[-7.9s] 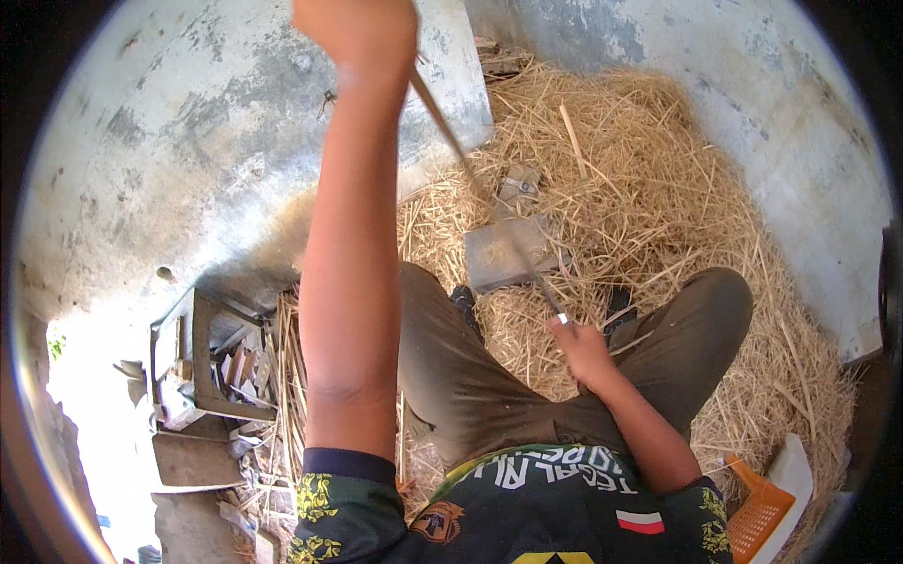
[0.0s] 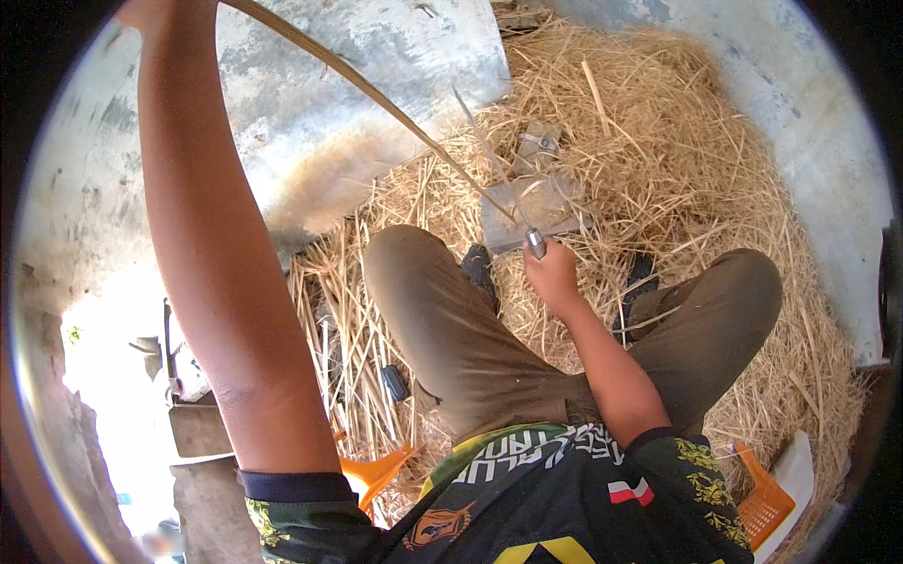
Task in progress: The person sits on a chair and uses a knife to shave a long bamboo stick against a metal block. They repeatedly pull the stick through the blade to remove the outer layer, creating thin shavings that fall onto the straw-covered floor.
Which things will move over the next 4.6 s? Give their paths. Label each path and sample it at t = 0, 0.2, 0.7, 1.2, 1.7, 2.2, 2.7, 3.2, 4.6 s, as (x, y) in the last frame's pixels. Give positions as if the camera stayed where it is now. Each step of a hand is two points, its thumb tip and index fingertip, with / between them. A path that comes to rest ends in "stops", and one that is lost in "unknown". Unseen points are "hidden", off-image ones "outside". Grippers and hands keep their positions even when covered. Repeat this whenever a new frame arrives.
long bamboo stick: hidden (362, 79) (292, 76) outside (700, 8) (573, 7) (535, 24) (550, 88) (589, 87)
long knife with wooden handle: (501, 176) (512, 211) (508, 159) (483, 121) (677, 63) (671, 111) (535, 121) (549, 126) (550, 190)
right hand: (528, 251)/(536, 259) (531, 274)/(538, 279) (513, 231)/(534, 215) (496, 213)/(509, 229) (632, 166)/(614, 193) (655, 170)/(670, 188) (617, 138)/(627, 132) (620, 148)/(633, 147) (629, 173)/(633, 167)

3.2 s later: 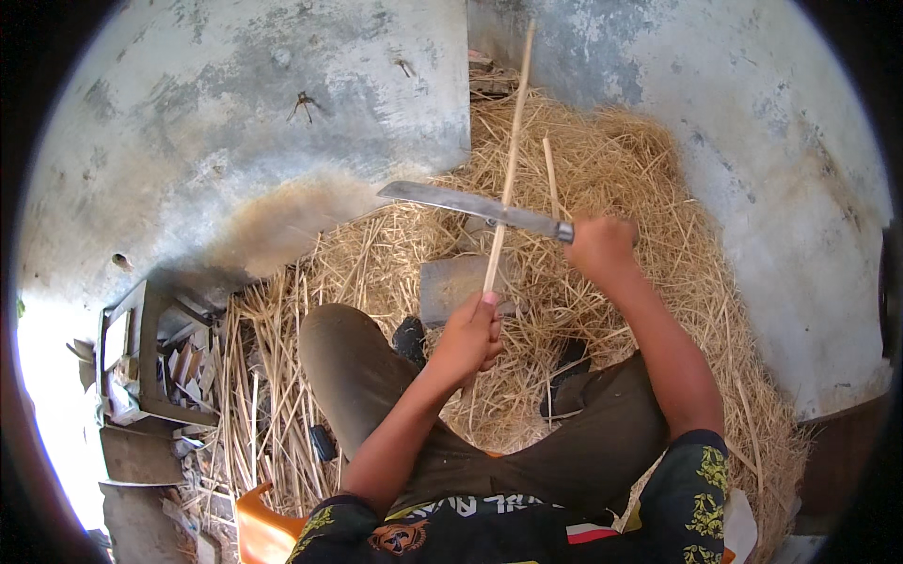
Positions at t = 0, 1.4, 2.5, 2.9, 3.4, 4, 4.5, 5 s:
long bamboo stick: (509, 180) (550, 186) (479, 469) (715, 300) (567, 163) (588, 127) (580, 153) (573, 173)
long knife with wooden handle: (501, 213) (492, 279) (486, 246) (573, 228) (608, 204) (588, 177) (602, 176) (565, 194)
left hand: (491, 296)/(493, 319) (515, 329)/(514, 352) unknown
right hand: (568, 242)/(581, 242) (573, 269)/(578, 263) (526, 359)/(537, 366) (564, 364)/(570, 380) (578, 327)/(585, 353) (565, 284)/(574, 317) (577, 257)/(582, 293) (561, 280)/(568, 304)

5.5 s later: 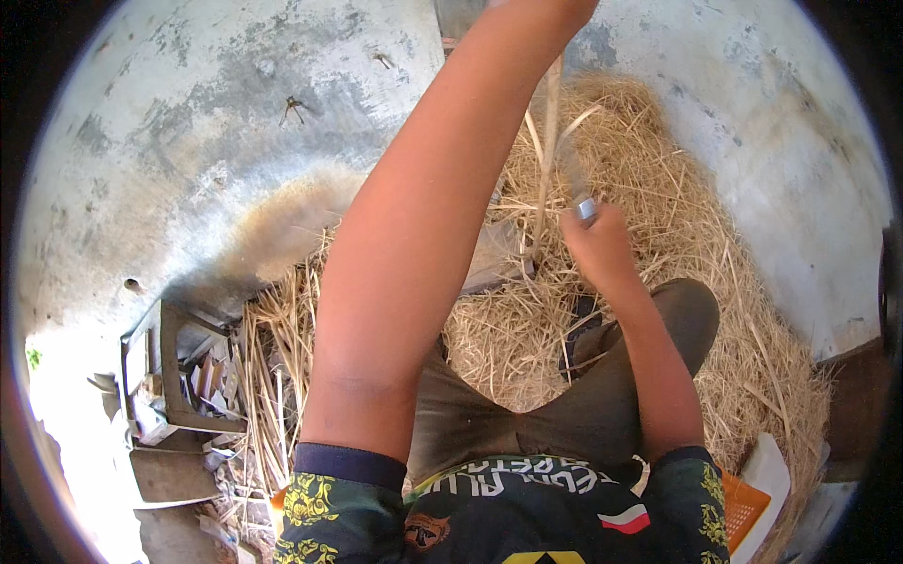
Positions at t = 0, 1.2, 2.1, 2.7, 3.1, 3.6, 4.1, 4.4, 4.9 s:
long bamboo stick: (552, 120) (560, 107) (568, 114) (552, 121) (552, 130) (556, 130) (531, 121) (532, 175) hidden
long knife with wooden handle: (570, 162) (559, 164) (583, 166) (570, 181) (562, 200) (703, 147) (607, 159) (567, 213) (608, 180)
right hand: (567, 216)/(577, 236) (561, 254)/(583, 261) (562, 238)/(579, 254) (557, 256)/(580, 266) (570, 252)/(576, 269) (595, 227)/(603, 255) (574, 244)/(594, 260) (558, 273)/(574, 286) (606, 256)/(625, 274)

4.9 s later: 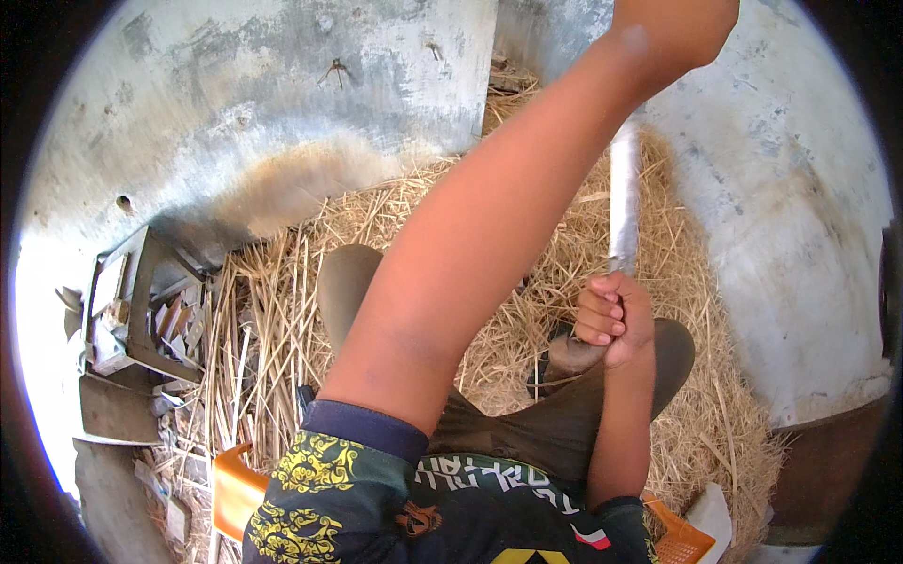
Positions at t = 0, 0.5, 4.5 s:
long knife with wooden handle: (624, 211) (570, 234) (538, 243)
right hand: (607, 278)/(621, 300) (545, 295)/(563, 308) (533, 284)/(533, 300)

